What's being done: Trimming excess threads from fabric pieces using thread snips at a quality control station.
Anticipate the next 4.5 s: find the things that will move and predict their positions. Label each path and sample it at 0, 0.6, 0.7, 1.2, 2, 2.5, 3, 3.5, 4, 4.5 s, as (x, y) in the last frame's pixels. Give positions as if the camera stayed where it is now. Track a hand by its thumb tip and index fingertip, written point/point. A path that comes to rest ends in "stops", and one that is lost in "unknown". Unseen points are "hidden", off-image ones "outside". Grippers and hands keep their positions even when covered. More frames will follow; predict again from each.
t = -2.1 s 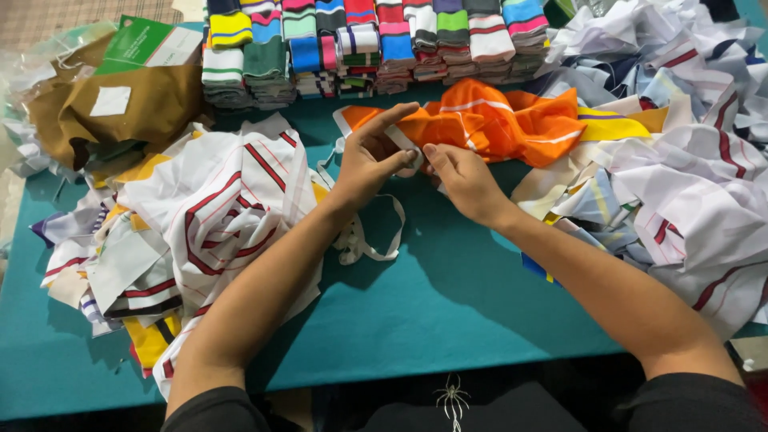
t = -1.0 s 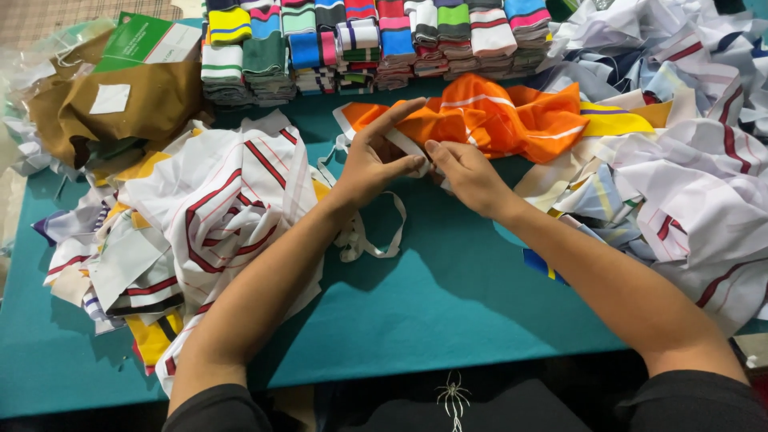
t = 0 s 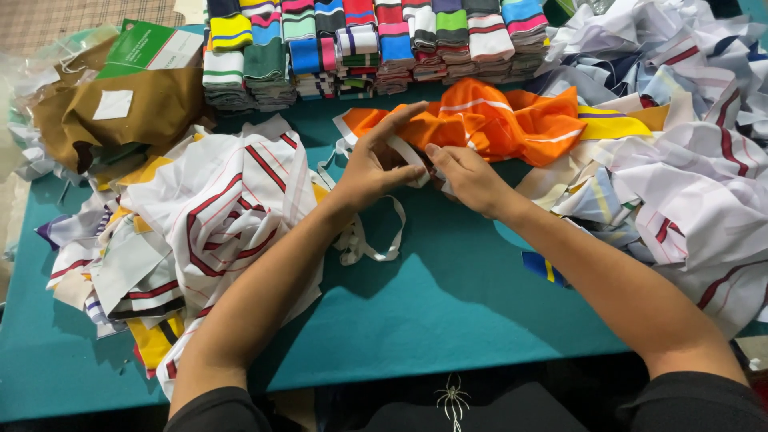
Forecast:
orange fabric with white stripes: (486, 124) (486, 123) (485, 123) (462, 124) (453, 149) (448, 150) (458, 132) (480, 123) (474, 124) (481, 126)
thread snips with cloth-wrapped handle: (437, 173) (438, 176) (439, 176) (484, 129) (529, 96) (499, 111) (529, 76) (422, 162) (417, 173) (417, 172)
left hand: (426, 169)/(420, 95) (429, 178)/(428, 102) (431, 180)/(430, 102) (393, 127)/(401, 94) (360, 148)/(369, 126) (385, 153)/(392, 122) (384, 146)/(383, 117) (391, 148)/(379, 108) (383, 143)/(362, 89) (399, 161)/(385, 99)
right hand: (428, 141)/(442, 182) (418, 135)/(443, 180) (421, 138)/(443, 182) (464, 144)/(469, 136) (496, 105)/(514, 81) (479, 119)/(478, 98) (508, 85)/(521, 64) (417, 147)/(415, 169) (414, 143)/(432, 191) (416, 143)/(429, 192)

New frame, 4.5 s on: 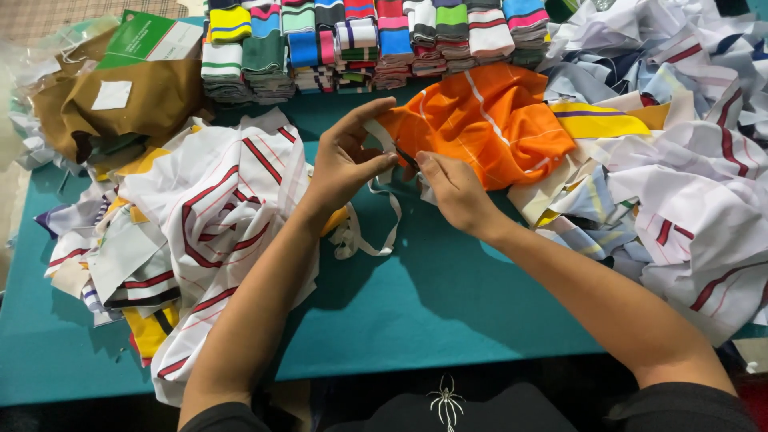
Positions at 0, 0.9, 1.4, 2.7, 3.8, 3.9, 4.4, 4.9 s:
orange fabric with white stripes: (482, 125) (484, 125) (486, 123) (491, 123) (492, 126) (492, 125) (490, 125) (457, 127)
thread snips with cloth-wrapped handle: (418, 170) (417, 169) (418, 169) (423, 172) (426, 173) (426, 173) (427, 161) (485, 118)
left hand: (400, 159)/(387, 96) (408, 159)/(401, 96) (406, 158)/(396, 92) (414, 170)/(410, 97) (416, 174)/(414, 101) (416, 174)/(414, 103) (412, 169)/(405, 99) (344, 109)/(343, 79)
right hand: (417, 141)/(429, 190) (420, 140)/(426, 186) (422, 143)/(421, 185) (423, 141)/(428, 186) (423, 134)/(430, 186) (422, 136)/(432, 185) (430, 137)/(432, 179) (493, 129)/(496, 126)

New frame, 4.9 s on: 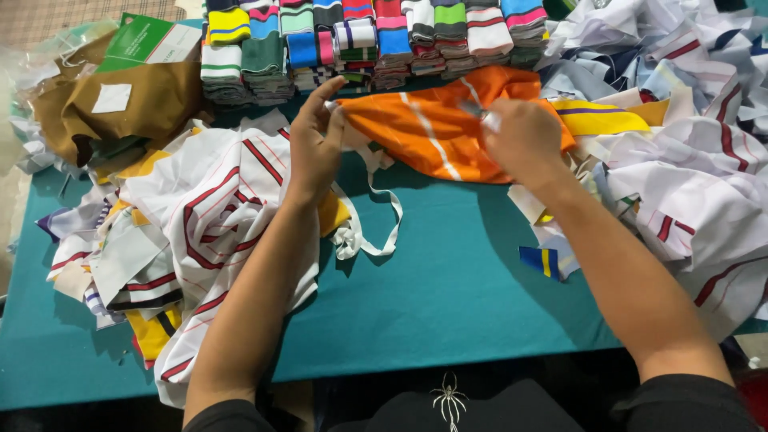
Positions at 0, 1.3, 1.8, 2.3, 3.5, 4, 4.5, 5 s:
orange fabric with white stripes: (456, 126) (482, 106) (482, 107) (487, 109) (491, 107) stops
long white fabric strip: (364, 228) (368, 234) (379, 236) (375, 233) (376, 228) (379, 228) stops
thread snips with cloth-wrapped handle: (484, 116) (432, 154) (445, 151) (442, 159) (430, 177) (428, 176) (429, 175) (433, 171)
left hand: (343, 109)/(341, 79) (413, 164)/(394, 172) (415, 145)/(403, 164) (410, 142)/(402, 137) (407, 147)/(398, 110) (417, 151)/(399, 103) (413, 152)/(390, 99) (427, 161)/(404, 105)
right hand: (492, 128)/(495, 125) (429, 165)/(433, 148) (424, 144)/(430, 149) (428, 145)/(423, 153) (436, 148)/(410, 163) (428, 137)/(426, 181) (433, 137)/(424, 180) (439, 132)/(425, 178)

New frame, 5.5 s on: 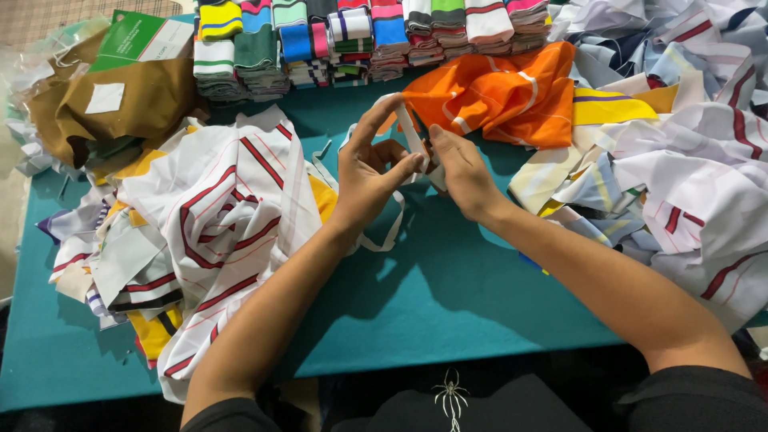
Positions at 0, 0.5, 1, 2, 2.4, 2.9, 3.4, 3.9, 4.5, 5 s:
orange fabric with white stripes: (496, 96) (497, 95) (500, 96) (498, 96) (497, 95) (477, 103) (452, 134) (459, 109) (485, 103) (490, 103)
long white fabric strip: (382, 224) (384, 224) (386, 224) (385, 225) (386, 225) (373, 206) (368, 221) (365, 214) (367, 200) (368, 209)
thread snips with cloth-wrapped handle: (433, 162) (434, 159) (436, 155) (435, 152) (436, 149) (478, 108) (492, 90) (511, 78) (429, 167) (420, 166)
left hand: (423, 156)/(395, 96) (428, 163)/(398, 96) (433, 168)/(404, 100) (433, 170)/(403, 98) (435, 170)/(405, 96) (377, 124)/(371, 115) (381, 138)/(374, 119) (382, 136)/(392, 111) (387, 140)/(376, 86) (406, 150)/(392, 88)
right hand: (436, 119)/(436, 173) (438, 121)/(438, 172) (442, 125)/(415, 159) (436, 120)/(424, 166) (439, 116)/(434, 161) (480, 125)/(496, 115) (479, 103)/(496, 73) (493, 76)/(513, 56) (421, 131)/(426, 177) (414, 131)/(412, 178)

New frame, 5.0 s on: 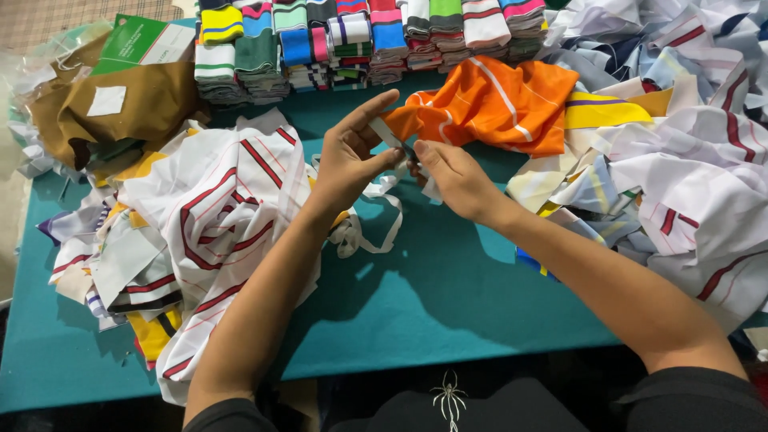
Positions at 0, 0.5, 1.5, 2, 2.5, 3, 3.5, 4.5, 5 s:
thread snips with cloth-wrapped handle: (420, 168) (418, 165) (427, 168) (450, 132) (448, 130) (419, 166) (420, 170) (424, 168) (422, 162)
left hand: (406, 152)/(393, 90) (398, 146)/(380, 82) (413, 174)/(405, 97) (374, 127)/(384, 90) (389, 142)/(389, 102) (388, 142)/(381, 87) (402, 158)/(400, 100) (414, 168)/(410, 100) (368, 123)/(384, 87)
right hand: (414, 133)/(413, 180) (418, 134)/(416, 180) (420, 129)/(436, 173) (422, 133)/(427, 115) (427, 123)/(428, 135) (421, 144)/(406, 172) (420, 136)/(410, 180) (423, 130)/(421, 179) (425, 138)/(417, 177)

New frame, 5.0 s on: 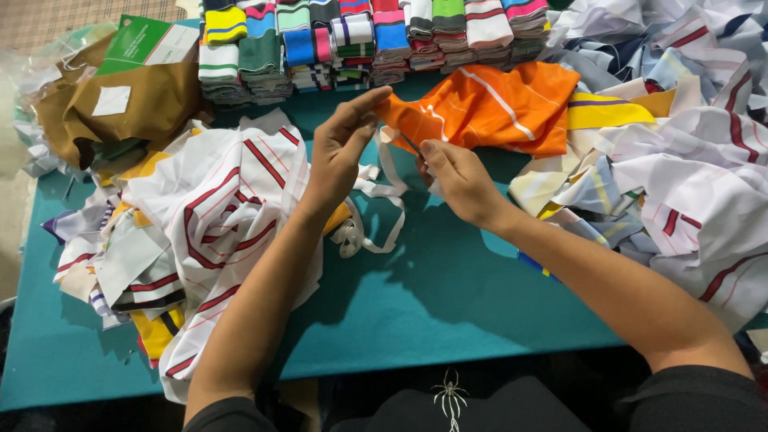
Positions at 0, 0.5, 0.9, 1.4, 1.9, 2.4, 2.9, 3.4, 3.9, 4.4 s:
long white fabric strip: (374, 202) (373, 210) (372, 214) (371, 216) (375, 214) (371, 217) (379, 214) (394, 133) (327, 84) (399, 168)
thread snips with cloth-wrapped handle: (424, 162) (423, 164) (427, 175) (427, 174) (437, 155) (410, 178) (427, 145) (430, 163) stops
left hand: (371, 123)/(387, 87) (393, 145)/(400, 92) (409, 162)/(423, 117) (411, 171)/(422, 121) (410, 162)/(412, 117) (390, 138)/(403, 136) (397, 235)/(380, 189) (390, 123)/(385, 104) (254, 88)/(241, 79) (389, 184)/(393, 154)
right hand: (427, 138)/(419, 177) (426, 139)/(419, 182) (419, 139)/(435, 185) (418, 134)/(435, 180) (416, 154)/(412, 130) (398, 184)/(400, 161) (411, 152)/(423, 124) (431, 134)/(393, 166) (491, 77)/(488, 85) (456, 113)/(447, 120)

